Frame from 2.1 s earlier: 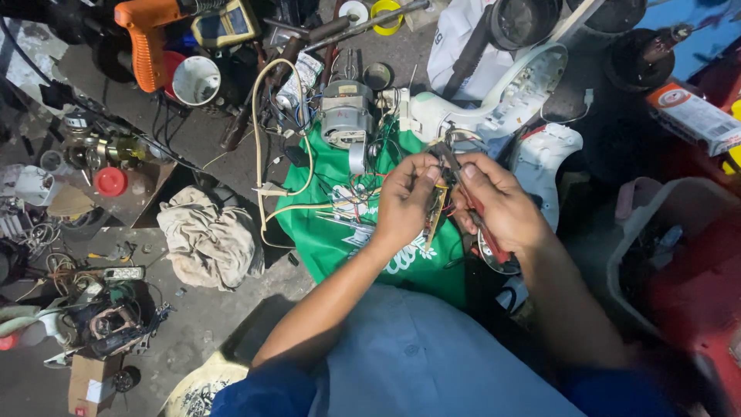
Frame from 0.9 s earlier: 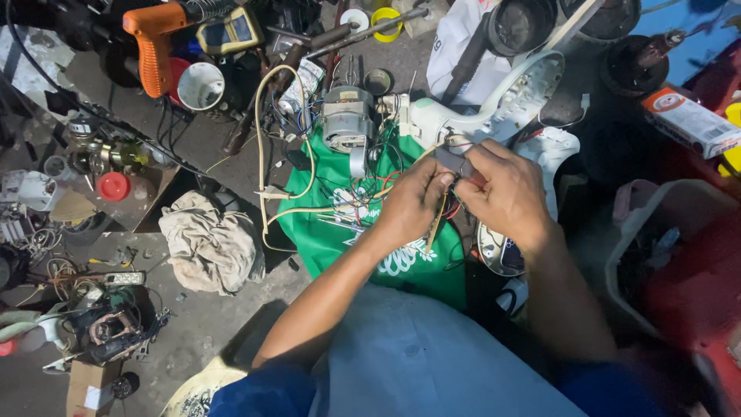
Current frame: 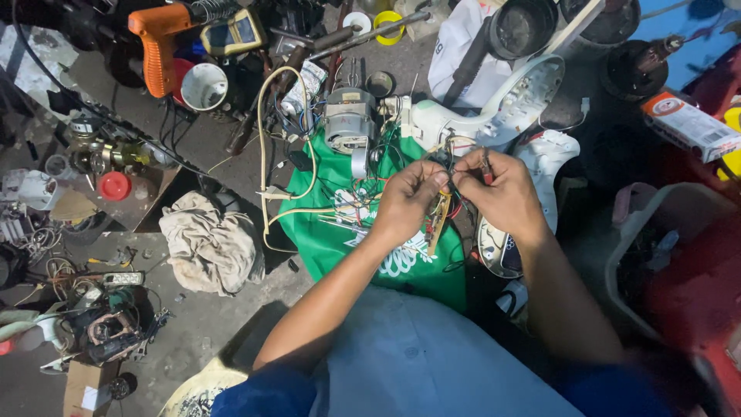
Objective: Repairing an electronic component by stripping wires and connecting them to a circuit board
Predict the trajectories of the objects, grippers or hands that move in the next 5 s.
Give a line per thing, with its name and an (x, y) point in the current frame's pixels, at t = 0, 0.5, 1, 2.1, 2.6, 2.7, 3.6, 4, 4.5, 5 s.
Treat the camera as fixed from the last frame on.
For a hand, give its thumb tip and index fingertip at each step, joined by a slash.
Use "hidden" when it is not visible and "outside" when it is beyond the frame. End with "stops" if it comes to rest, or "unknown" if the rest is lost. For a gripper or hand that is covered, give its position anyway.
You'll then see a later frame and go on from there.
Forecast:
red-handled pliers: (487, 174) (482, 173) (508, 120) (424, 82) stops
left hand: (441, 177)/(444, 180) (446, 181)/(450, 183) (438, 180)/(443, 183) (451, 177)/(454, 176) (445, 183)/(450, 180) (444, 184)/(445, 182) (446, 190)/(445, 183) stops
right hand: (459, 181)/(458, 175) (460, 180)/(459, 177) (501, 139)/(506, 106) (471, 189)/(468, 184) (460, 178)/(458, 171) (461, 178)/(459, 172) (458, 185)/(466, 169) (462, 177)/(474, 176) (464, 177)/(476, 180) (469, 175)/(479, 177)

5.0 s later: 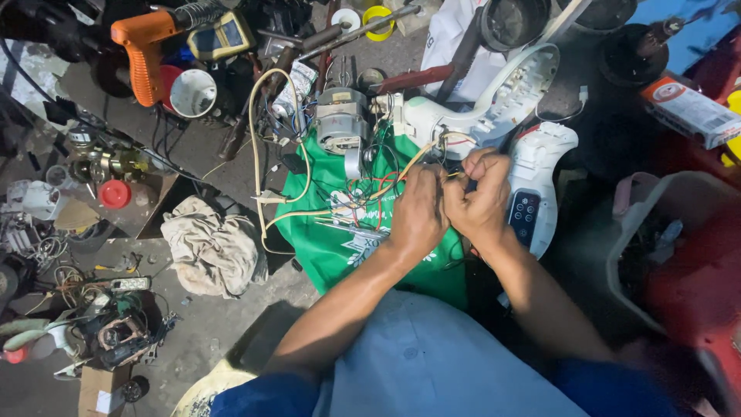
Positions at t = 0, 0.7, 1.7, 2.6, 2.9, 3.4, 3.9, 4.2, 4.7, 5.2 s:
left hand: (446, 188)/(445, 175) (438, 184)/(439, 176) (436, 185)/(437, 182) (441, 179)/(443, 182) (436, 181)/(441, 179) (441, 181)/(444, 178) (435, 180)/(441, 176) (440, 179)/(444, 175) (422, 182)/(423, 181) (450, 163)/(452, 158)
right hand: (462, 172)/(472, 174) (477, 99)/(486, 113) (455, 180)/(455, 174) (456, 177)/(452, 180) (455, 182)/(453, 175) (460, 179)/(457, 183) (445, 191)/(449, 172) (446, 193)/(446, 179) (474, 171)/(474, 169) (468, 183)/(464, 162)

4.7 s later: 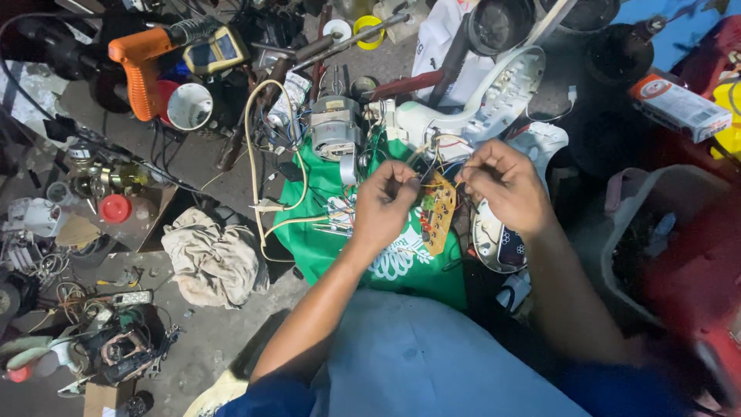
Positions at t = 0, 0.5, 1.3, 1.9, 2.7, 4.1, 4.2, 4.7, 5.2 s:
yellow-brown circuit board: (437, 213) (436, 216) (453, 213) (453, 214) (469, 214) (542, 152) stops
bunch of thin coloured wires: (440, 174) (449, 169) (457, 167) (454, 168) (409, 164) (425, 167) (421, 176) (430, 193) (419, 206)
left hand: (416, 185)/(417, 183) (442, 165)/(444, 160) (434, 183)/(436, 174) (437, 183)/(442, 171) (396, 157)/(397, 146) (416, 183)/(416, 159) (414, 196)/(415, 172) (415, 206)/(406, 197) (390, 235)/(402, 228)
right hand: (467, 173)/(467, 170) (462, 185)/(456, 163) (483, 174)/(487, 167) (478, 174)/(469, 176) (497, 202)/(498, 197) (455, 184)/(449, 152) (430, 184)/(417, 158) (462, 203)/(452, 191) (422, 243)/(421, 239)

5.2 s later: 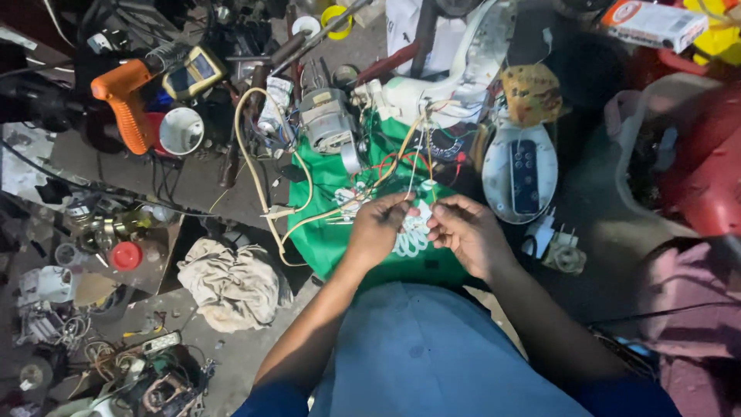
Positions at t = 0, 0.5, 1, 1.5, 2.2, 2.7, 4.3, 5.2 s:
bunch of thin coloured wires: (426, 174) (411, 183) (423, 184) stops
left hand: (403, 209)/(414, 200) (386, 217)/(388, 222) (425, 246)/(422, 241) outside outside outside unknown
right hand: (437, 209)/(434, 206) (414, 219)/(414, 224) (447, 242)/(439, 229) outside outside unknown

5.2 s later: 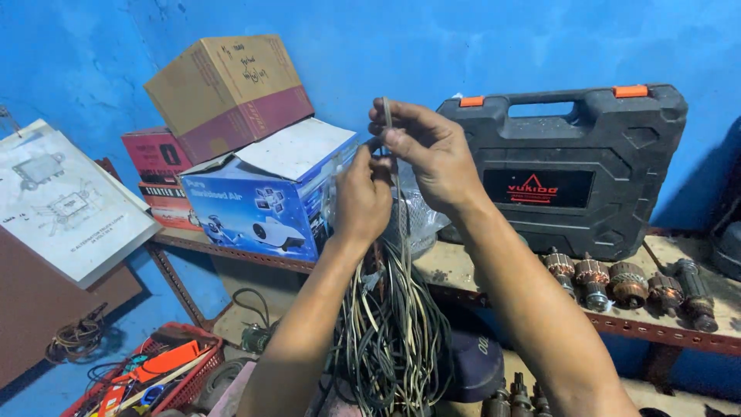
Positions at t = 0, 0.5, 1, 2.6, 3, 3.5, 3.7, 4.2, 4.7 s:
length of grey cable: (390, 145) (405, 110) (302, 178) outside outside outside outside hidden outside
left hand: (382, 164)/(388, 155) (416, 161)/(413, 149) (241, 75)/(235, 59) outside outside unknown
right hand: (384, 132)/(384, 103) (396, 102)/(408, 78) (322, 264)/(303, 238) outside outside outside outside outside outside

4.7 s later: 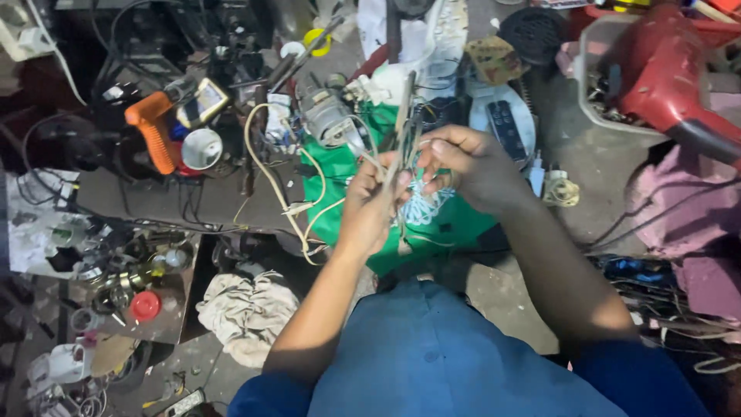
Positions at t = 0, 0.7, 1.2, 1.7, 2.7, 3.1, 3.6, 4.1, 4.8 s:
length of grey cable: (401, 162) (383, 191) (403, 173) (392, 187) (368, 190) (379, 222) (386, 198) (384, 194) (394, 160)
left hand: (406, 176)/(398, 160) (361, 171)/(364, 165) (399, 185)/(398, 179) (356, 178)/(335, 176) (370, 211)/(344, 185) (387, 235)/(384, 234) (385, 203)/(385, 200) (381, 228)/(383, 219) (395, 174)/(392, 164)
right hand: (437, 144)/(423, 142) (439, 150)/(430, 145) (407, 179)/(400, 168) (434, 159)/(432, 159) (400, 200)/(398, 195) (403, 205)/(399, 201) (421, 176)/(417, 178) (410, 181)/(401, 170) (406, 160)/(402, 155)

